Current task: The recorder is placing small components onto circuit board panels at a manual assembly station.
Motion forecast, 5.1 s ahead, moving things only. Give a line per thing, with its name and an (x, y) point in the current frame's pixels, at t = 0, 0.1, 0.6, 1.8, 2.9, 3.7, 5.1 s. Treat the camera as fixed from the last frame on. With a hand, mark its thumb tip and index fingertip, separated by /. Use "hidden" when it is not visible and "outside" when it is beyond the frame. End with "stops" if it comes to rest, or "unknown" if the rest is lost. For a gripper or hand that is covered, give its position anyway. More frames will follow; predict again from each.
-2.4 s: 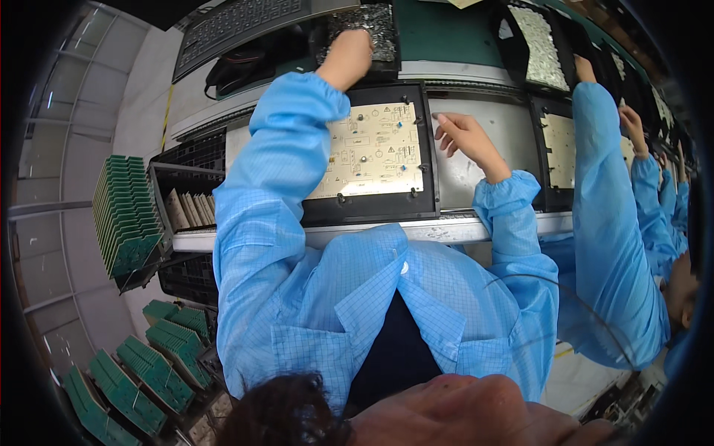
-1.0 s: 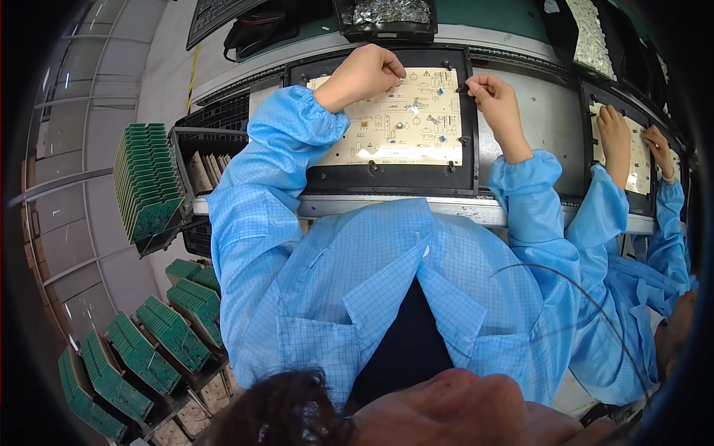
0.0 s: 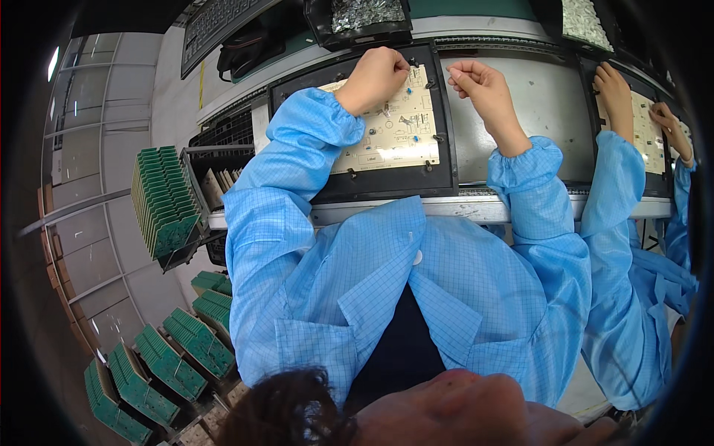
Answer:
left hand: (405, 74)/(405, 70) (411, 71)/(409, 66) (373, 15)/(364, 8) (367, 12)/(363, 8) (409, 70)/(409, 69) (358, 4)/(354, 6) (372, 54)/(371, 50)
right hand: (453, 70)/(448, 69) (451, 70)/(446, 66) (447, 78)/(446, 73) (428, 65)/(429, 51) (457, 78)/(456, 75) (451, 67)/(451, 59) (438, 87)/(440, 83)

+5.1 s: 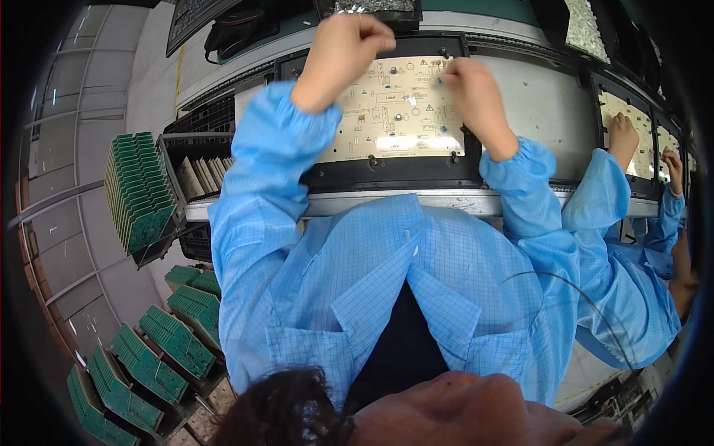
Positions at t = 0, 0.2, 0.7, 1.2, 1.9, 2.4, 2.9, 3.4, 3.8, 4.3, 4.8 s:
left hand: (390, 40)/(388, 36) (394, 105)/(394, 97) (428, 107)/(429, 104) (432, 106)/(431, 96) (398, 98)/(399, 93) (373, 100)/(374, 95) (429, 105)/(430, 99) (440, 109)/(440, 102) (444, 109)/(444, 102) (397, 100)/(404, 83) (274, 164)/(277, 146)
right hand: (446, 80)/(448, 76) (473, 81)/(472, 85) (485, 75)/(485, 76) (472, 84)/(471, 84) (457, 103)/(455, 95) (438, 93)/(438, 88) (466, 75)/(467, 71) (480, 85)/(477, 80) (474, 94)/(470, 86) (473, 103)/(469, 92) (477, 108)/(471, 99)

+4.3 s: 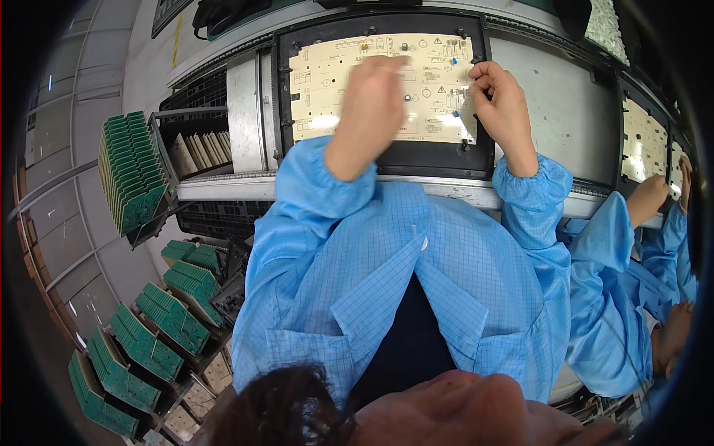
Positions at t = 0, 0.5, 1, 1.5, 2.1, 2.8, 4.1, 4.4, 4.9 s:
cream circuit board panel: (383, 89) (383, 89) (421, 90) (536, 113) stops
black carrier tray: (383, 95) (383, 95) (419, 96) (536, 117) stops
black carrier tray: hidden hidden hidden hidden hidden (258, 302) (236, 189) (280, 138) (302, 99)
left hand: (394, 80)/(403, 62) (264, 143)/(268, 124) (273, 131)/(280, 128) (305, 127)/(326, 114) (195, 269)/(193, 279) (287, 327)/(295, 328) (154, 251)/(174, 205) (164, 154)/(215, 143) (201, 108)/(241, 106)
right hand: (478, 88)/(475, 76) (482, 94)/(476, 83) (503, 122)/(510, 107) (285, 189)/(280, 179) (350, 216)/(328, 206) (414, 165)/(394, 170) (355, 173)/(333, 121) (375, 126)/(372, 95) (388, 78)/(390, 78)

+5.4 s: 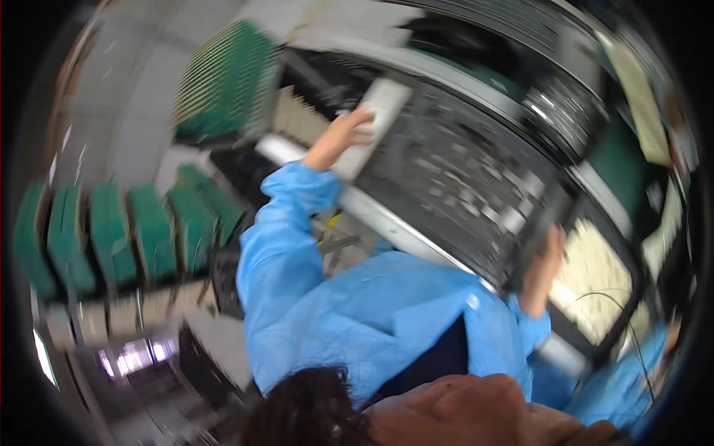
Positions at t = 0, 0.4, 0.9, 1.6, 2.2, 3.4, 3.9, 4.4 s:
cream circuit board panel: hidden hidden (186, 115) (466, 180) (499, 190) (493, 195) stops
left hand: (356, 108)/(360, 111) (239, 104)/(203, 119) (213, 108)/(188, 116) (361, 101)/(361, 73) (451, 117)/(458, 107) (465, 114)/(468, 104) (462, 119)/(469, 114) (445, 128)/(444, 114)
right hand: (551, 232)/(558, 226) (559, 237)/(566, 231) (547, 249)/(556, 237) (569, 253)/(599, 231) (567, 212)/(581, 192) (568, 225)/(571, 215) (569, 218)/(571, 213) (520, 150)/(522, 141)

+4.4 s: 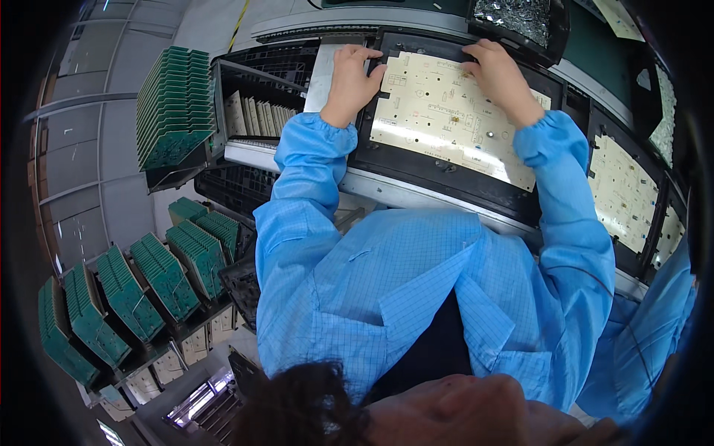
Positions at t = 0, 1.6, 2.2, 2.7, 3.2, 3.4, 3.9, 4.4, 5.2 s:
left hand: (385, 69)/(379, 56) (372, 126)/(376, 115) (363, 149)/(368, 143) (365, 140)/(380, 130) (445, 67)/(462, 51) (509, 22)/(515, 12) (510, 17)/(506, 11) (500, 93)/(504, 87) (469, 107)/(468, 104)
right hand: (472, 61)/(470, 52) (537, 187)/(547, 169) (542, 178)/(538, 169) (527, 182)/(528, 174) (536, 170)/(540, 168) (543, 162)/(535, 156) (550, 162)/(535, 159) (551, 162)/(534, 159) (489, 114)/(491, 109)

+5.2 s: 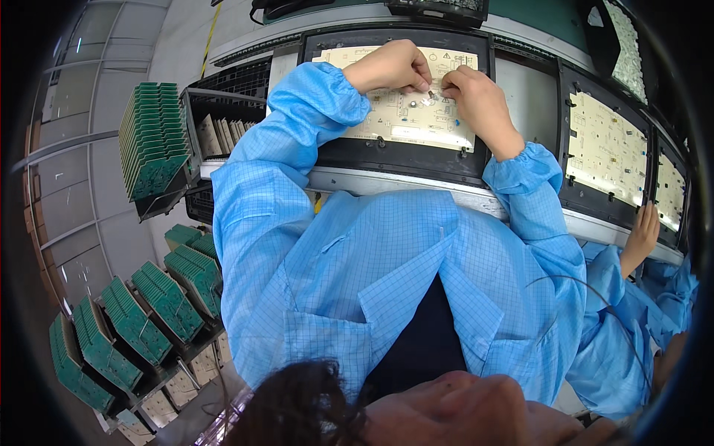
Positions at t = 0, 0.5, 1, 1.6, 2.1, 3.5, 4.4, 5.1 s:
left hand: (426, 87)/(425, 84) outside (411, 19)/(415, 13) (363, 110)/(366, 102) (419, 60)/(420, 56) (467, 59)/(464, 52) (439, 85)/(441, 82) (452, 55)/(452, 52)
right hand: (448, 90)/(449, 84) (488, 68)/(486, 64) (474, 53)/(475, 42) (468, 62)/(468, 50) (467, 83)/(465, 77) (499, 64)/(499, 58) (489, 57)/(488, 43) (484, 63)/(486, 47)

